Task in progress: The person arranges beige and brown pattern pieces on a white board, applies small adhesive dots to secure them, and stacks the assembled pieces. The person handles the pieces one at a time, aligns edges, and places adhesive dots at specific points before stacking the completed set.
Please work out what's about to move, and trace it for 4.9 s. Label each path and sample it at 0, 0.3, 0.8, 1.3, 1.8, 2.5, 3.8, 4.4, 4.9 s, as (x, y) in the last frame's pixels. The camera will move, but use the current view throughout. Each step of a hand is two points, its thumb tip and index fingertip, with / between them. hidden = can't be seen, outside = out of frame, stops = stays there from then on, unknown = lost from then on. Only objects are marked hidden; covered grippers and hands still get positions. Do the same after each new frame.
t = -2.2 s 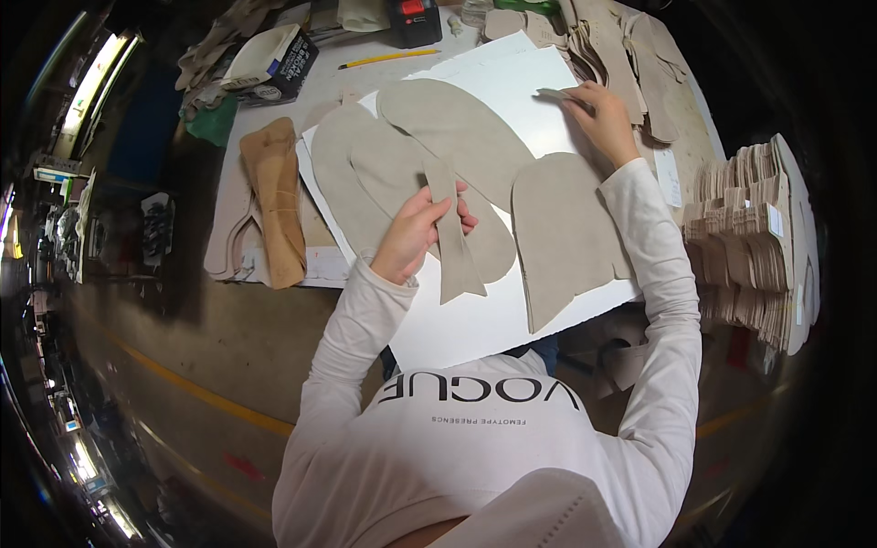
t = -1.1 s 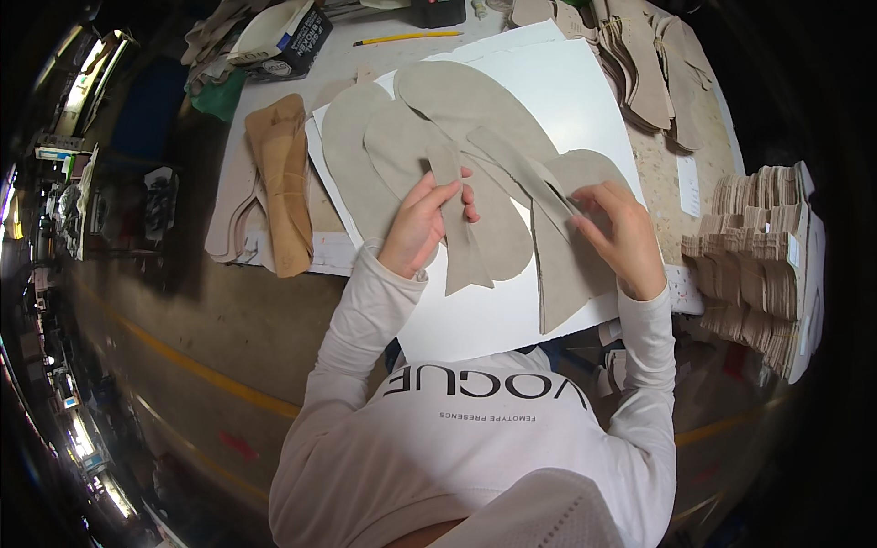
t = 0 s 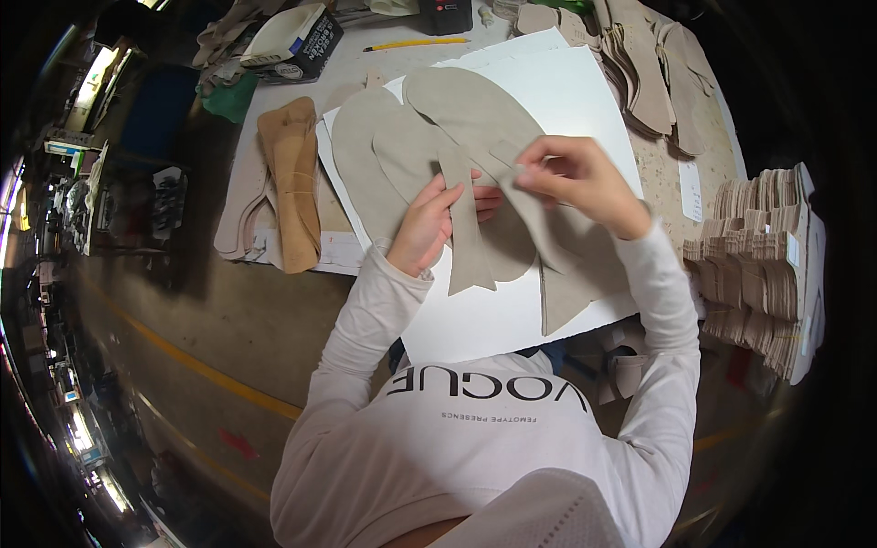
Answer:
beige notched strip bunch: (465, 223) (465, 225) (465, 223) (465, 225) (465, 224) (502, 261) (499, 267) (502, 265) (506, 290)
beige notched strip: (529, 212) (508, 202) (521, 217) (516, 219) (587, 149) (505, 257) hidden hidden hidden
beige notched strip: (507, 155) (519, 163) (530, 214) (525, 215) (582, 156) (499, 257) hidden hidden hidden
dome-shaped beige pattern pieces: (586, 253) (586, 253) (586, 253) (586, 253) (586, 253) (608, 233) (597, 238) stops
left hand: (462, 182)/(477, 171) (464, 186)/(472, 170) (464, 191)/(471, 166) (466, 193)/(474, 168) (460, 187)/(477, 172) (497, 236)/(508, 209) (486, 232)/(500, 213) (478, 225)/(503, 215) (519, 274)/(534, 269)
right hand: (520, 181)/(515, 170) (540, 175)/(535, 153) (530, 210)/(504, 180) (522, 178)/(515, 157) (613, 148)/(606, 124) (537, 216)/(549, 175) (605, 253)/(600, 228) (521, 249)/(518, 228) (529, 241)/(524, 218)

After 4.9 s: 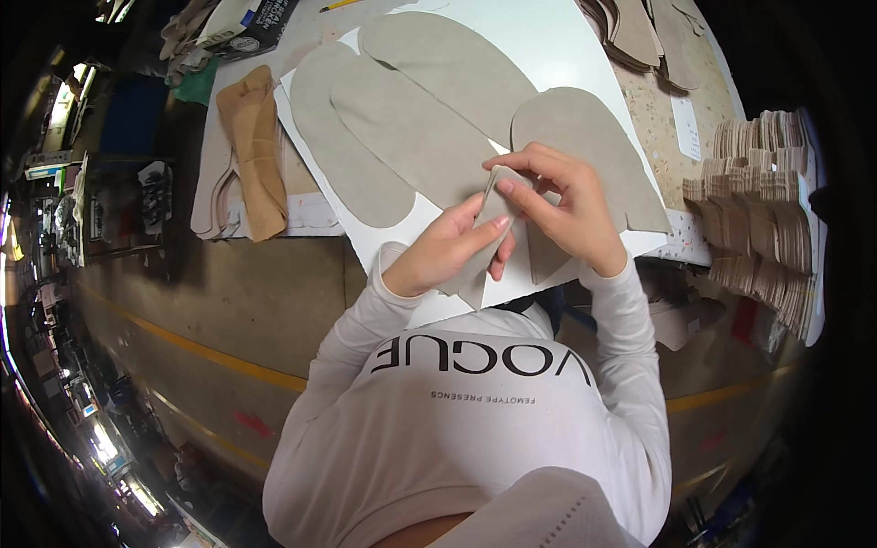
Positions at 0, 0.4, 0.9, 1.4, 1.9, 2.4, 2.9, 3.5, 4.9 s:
beige notched strip bunch: (485, 236) (446, 229) (456, 222) (443, 230) stops
pale green adhesive dot sheet: hidden hidden hidden hidden outside outside outside (390, 8) (523, 87)
left hand: (500, 218)/(518, 213) (416, 239)/(410, 224) (453, 242)/(451, 206) (442, 229)/(440, 178) (422, 77)/(416, 57) outside (341, 13)/outside (350, 96)/(358, 60) (431, 72)/(425, 57)
right hand: (506, 180)/(499, 156) (500, 203)/(505, 196) (517, 228)/(492, 199) (538, 204)/(515, 161) (499, 12)/(480, 3) (489, 29)/(472, 20) (481, 33)/(468, 29) outside (530, 74)/(514, 48)

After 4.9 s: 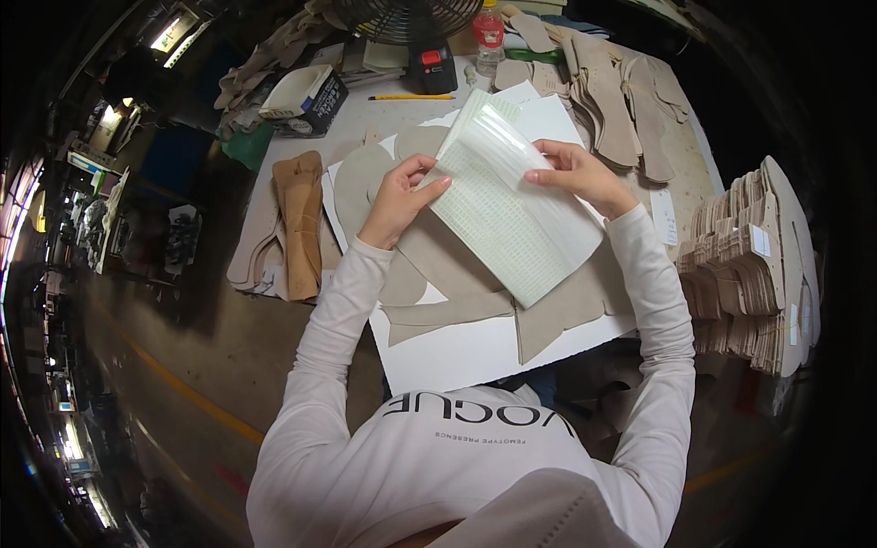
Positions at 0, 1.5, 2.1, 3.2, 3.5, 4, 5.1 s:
pale green adhesive dot sheet: (515, 199) (501, 180) (498, 181) (490, 180) (486, 177) (493, 181) (523, 159)
left hand: (448, 182)/(445, 167) (463, 177)/(466, 172) (458, 174)/(463, 177) (455, 179)/(467, 175) (458, 180)/(469, 174) (462, 176)/(461, 166) (487, 199)/(476, 182)
right hand: (525, 186)/(516, 162) (473, 167)/(465, 158) (466, 173)/(465, 166) (475, 184)/(443, 163) (478, 184)/(447, 165) (503, 170)/(494, 95) (529, 177)/(498, 144)

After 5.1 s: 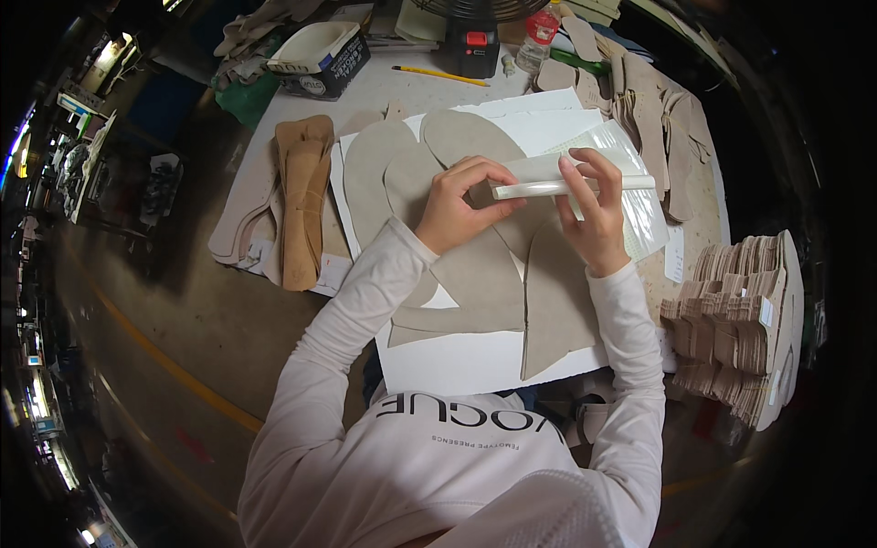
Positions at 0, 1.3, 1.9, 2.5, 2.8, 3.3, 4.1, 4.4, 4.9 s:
left hand: (516, 205)/(509, 186) (496, 177)/(499, 172) (490, 174)/(497, 177) (490, 177)/(496, 179) (490, 176)/(495, 181) (488, 175)/(494, 185) (494, 179)/(497, 173) (492, 181)/(496, 179) (491, 180)/(495, 181)
right hand: (563, 192)/(552, 157) (525, 176)/(519, 119) (507, 176)/(500, 133) (509, 179)/(512, 126) (508, 180)/(501, 136) (506, 181)/(497, 145) (507, 180)/(516, 128) (511, 183)/(515, 130) (512, 186)/(506, 136)

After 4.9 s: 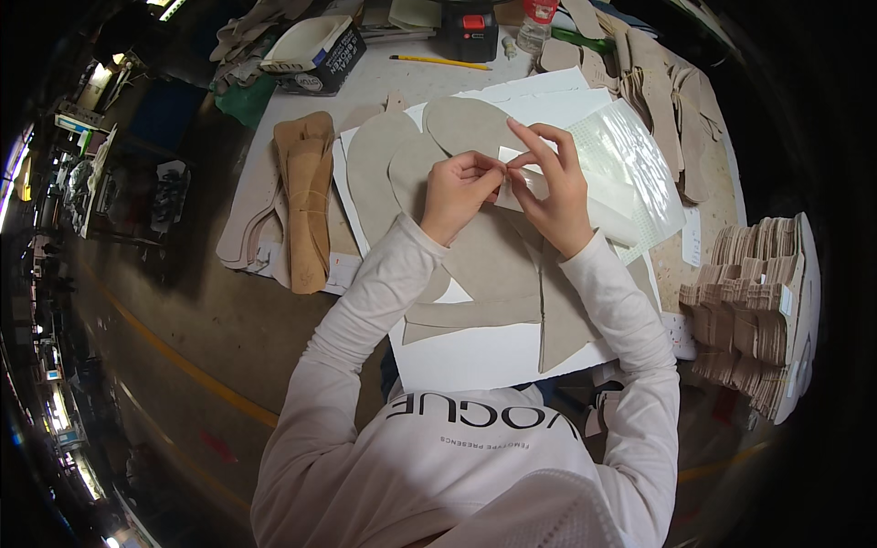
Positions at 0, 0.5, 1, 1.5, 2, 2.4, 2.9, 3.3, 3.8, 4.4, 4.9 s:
pale green adhesive dot sheet: (603, 179) (602, 179) (603, 178) (611, 167) (631, 183) stops
left hand: (499, 168)/(503, 168) (498, 167)/(504, 165) (503, 172)/(506, 168) (505, 167)/(499, 151) (506, 318)/(528, 287) (507, 336)/(517, 313) (505, 332)/(512, 316) (503, 329)/(515, 315) (502, 323)/(533, 304) (507, 326)/(526, 313) (502, 316)/(531, 280)
right hand: (521, 173)/(511, 121) (522, 173)/(508, 118) (521, 175)/(507, 122) (575, 193)/(556, 128) (596, 250)/(598, 228) (541, 321)/(544, 315) (538, 314)/(544, 309) (541, 320)/(541, 315) (548, 315)/(548, 281) (548, 311)/(549, 273) (542, 316)/(538, 280)

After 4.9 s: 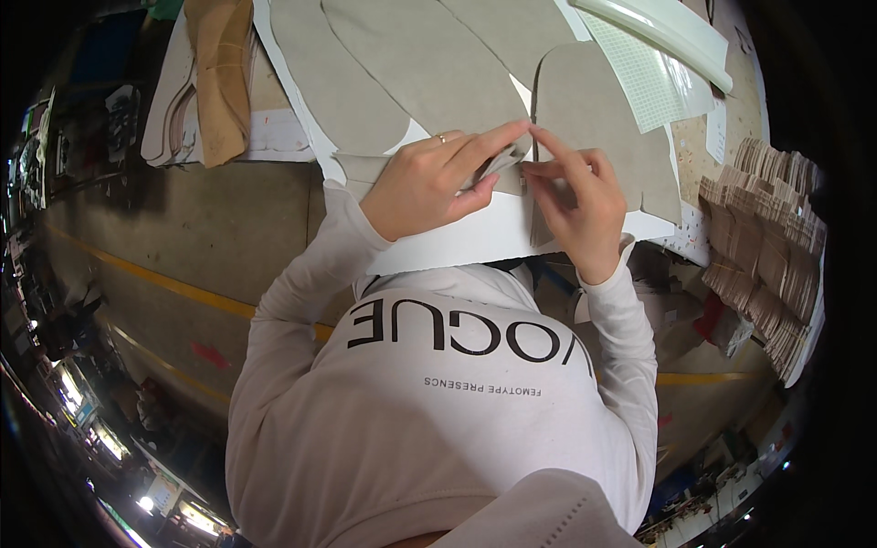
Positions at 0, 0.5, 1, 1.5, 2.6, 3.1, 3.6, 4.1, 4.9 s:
dome-shaped beige pattern pieces: (599, 126) (599, 126) (599, 126) (585, 147) (597, 137) (607, 133) (608, 129) (593, 130) (599, 140)
left hand: (483, 173)/(524, 125) (490, 199)/(534, 183) (515, 241)/(533, 228) (537, 163)/(557, 156) (533, 168)/(542, 157) (551, 148)/(562, 145) (534, 149)/(559, 143) (539, 157)/(555, 146) (527, 175)/(557, 155)
right hand: (536, 176)/(534, 127) (574, 176)/(585, 115) (559, 173)/(542, 120) (595, 161)/(611, 111) (598, 183)/(613, 149) (552, 204)/(553, 178) (561, 179)/(547, 153) (569, 181)/(573, 154) (630, 148)/(631, 123)

